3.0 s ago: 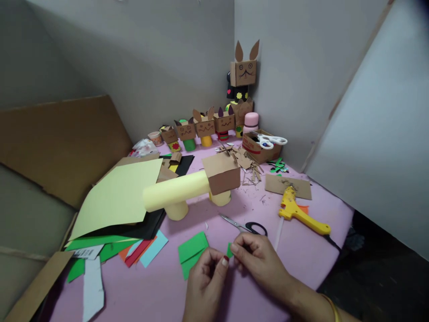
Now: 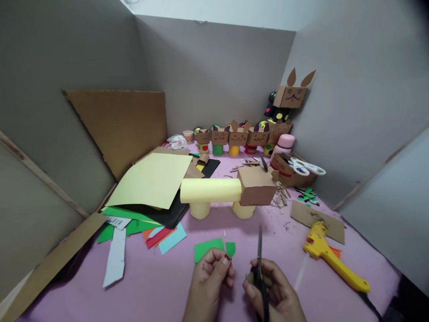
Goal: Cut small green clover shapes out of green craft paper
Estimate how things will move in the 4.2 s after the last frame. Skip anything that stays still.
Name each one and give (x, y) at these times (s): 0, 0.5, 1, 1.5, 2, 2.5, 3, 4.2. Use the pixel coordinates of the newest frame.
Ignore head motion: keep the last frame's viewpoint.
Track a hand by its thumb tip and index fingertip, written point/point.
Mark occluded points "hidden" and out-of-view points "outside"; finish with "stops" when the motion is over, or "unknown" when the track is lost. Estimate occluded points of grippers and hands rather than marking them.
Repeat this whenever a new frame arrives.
small green paper clover piece: (231, 250) (251, 266) (237, 251) stops
black-handled scissors: (259, 270) (268, 256) (262, 278) (243, 289) (244, 290) stops
left hand: (231, 255)/(228, 266) (248, 271)/(247, 285) (237, 257)/(235, 267) (233, 261)/(231, 270) (235, 262)/(234, 271) stops
right hand: (246, 280)/(251, 263) (253, 265)/(258, 250) (249, 290)/(250, 261) (232, 311)/(232, 280) (233, 306)/(232, 276) (230, 307)/(231, 276) (233, 303)/(231, 278) (232, 302)/(231, 284)

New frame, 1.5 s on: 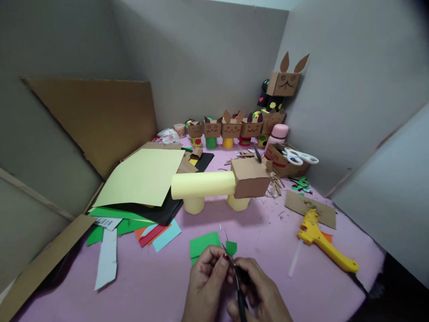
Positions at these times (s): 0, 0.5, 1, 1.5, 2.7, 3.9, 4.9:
right hand: (228, 304)/(227, 274) (228, 300)/(227, 269) (226, 300)/(226, 270) (228, 296)/(227, 271) (227, 295)/(226, 277) (236, 305)/(232, 291) (241, 302)/(231, 290)

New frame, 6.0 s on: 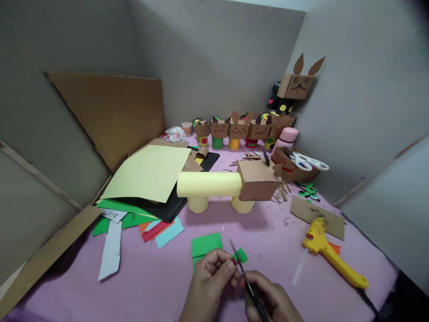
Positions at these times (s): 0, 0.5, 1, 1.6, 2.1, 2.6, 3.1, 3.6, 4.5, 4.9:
small green paper clover piece: (239, 257) (240, 264) (240, 266) (244, 273) (240, 273) (239, 260) (235, 256) (243, 258) (243, 263) (243, 262)
black-handled scissors: (248, 284) (252, 290) (255, 289) (262, 299) (266, 299) (274, 248) (266, 248) (274, 246) stops
left hand: (236, 257)/(233, 272) (236, 262)/(232, 273) (239, 263)/(232, 273) (241, 275)/(236, 281) (245, 274)/(235, 282) (240, 259)/(241, 272) (238, 255)/(236, 260) (244, 265)/(245, 261) (243, 260)/(237, 271) (246, 262)/(242, 277)
right hand: (247, 309)/(235, 295) (246, 320)/(245, 307) (251, 321)/(251, 310) outside/(256, 317) outside (284, 263)/(275, 243) (273, 255)/(269, 261) (244, 261)/(236, 268) (242, 271)/(242, 269) (247, 267)/(242, 269)

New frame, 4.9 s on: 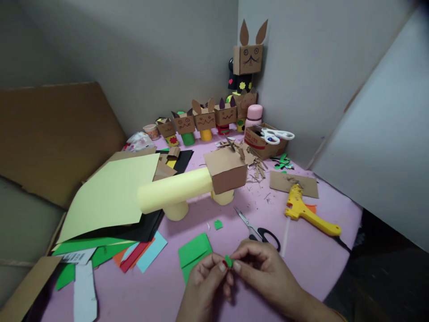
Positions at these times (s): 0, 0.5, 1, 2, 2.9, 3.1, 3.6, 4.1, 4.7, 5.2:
small green paper clover piece: (229, 261) (230, 259) (233, 262) (233, 265) (228, 262) (229, 263) (228, 266) (229, 264) (189, 224) (189, 224)
left hand: (230, 261)/(230, 276) (234, 264)/(239, 273) (235, 264)/(241, 273) (237, 268)/(239, 269) (224, 258)/(231, 278) (226, 258)/(231, 277) (232, 265)/(230, 279) (228, 266)/(225, 283) (188, 226)/(192, 233) (201, 260)/(201, 245)
right hand: (233, 265)/(230, 267) (235, 256)/(234, 263) (234, 255)/(234, 264) (235, 257)/(233, 268) (230, 256)/(235, 269) (233, 253)/(237, 267) (230, 258)/(236, 270) (230, 257)/(236, 267) (232, 258)/(237, 272) (230, 262)/(236, 274)

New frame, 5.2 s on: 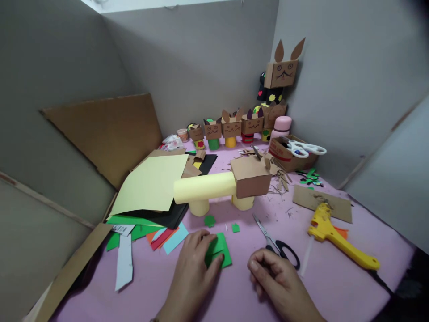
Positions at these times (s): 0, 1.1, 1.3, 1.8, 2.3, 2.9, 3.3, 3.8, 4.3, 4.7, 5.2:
green paper rectangle: (215, 247) (245, 268) (244, 265) (252, 265) (245, 262) (244, 264) (243, 261) (243, 263) (244, 265) (243, 266) (241, 263)
left hand: (218, 253)/(219, 240) (242, 262)/(242, 270) (240, 257)/(238, 269) (240, 275)/(249, 266) (239, 270)/(244, 278) (242, 267)/(235, 276) (242, 264)/(237, 275) (243, 261)/(235, 257) (246, 266)/(241, 266) (240, 261)/(240, 256) (239, 259)/(238, 253)
right hand: (247, 260)/(251, 275) (250, 262)/(254, 279) (249, 257)/(254, 274) (252, 254)/(258, 267) (249, 259)/(252, 272) (248, 261)/(249, 275) (251, 258)/(248, 275) (248, 257)/(252, 276) (248, 255)/(253, 277) (243, 268)/(249, 278) (241, 268)/(246, 277)

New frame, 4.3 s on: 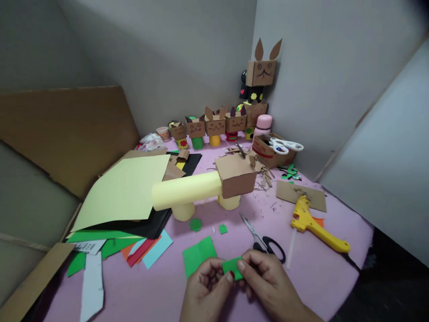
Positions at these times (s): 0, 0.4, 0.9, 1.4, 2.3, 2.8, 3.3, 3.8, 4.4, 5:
green paper rectangle: (233, 269) (232, 270) (229, 268) (234, 271) (231, 260) (231, 260) (225, 259) (234, 259) (243, 277) (235, 270)
left hand: (235, 271)/(230, 271) (229, 266)/(229, 261) (227, 265)/(226, 257) (231, 268)/(232, 260) (230, 266)/(228, 289) (229, 268)/(229, 288) (227, 268)/(228, 287) (227, 268)/(230, 291) (232, 294)/(247, 289) (230, 281)/(236, 282)
right hand: (236, 259)/(242, 281) (231, 274)/(238, 283) (230, 275)/(236, 282) (236, 260)/(243, 278) (237, 265)/(241, 282) (234, 268)/(238, 280) (246, 249)/(250, 263) (241, 257)/(246, 270) (242, 259)/(246, 273) (241, 268)/(244, 282)

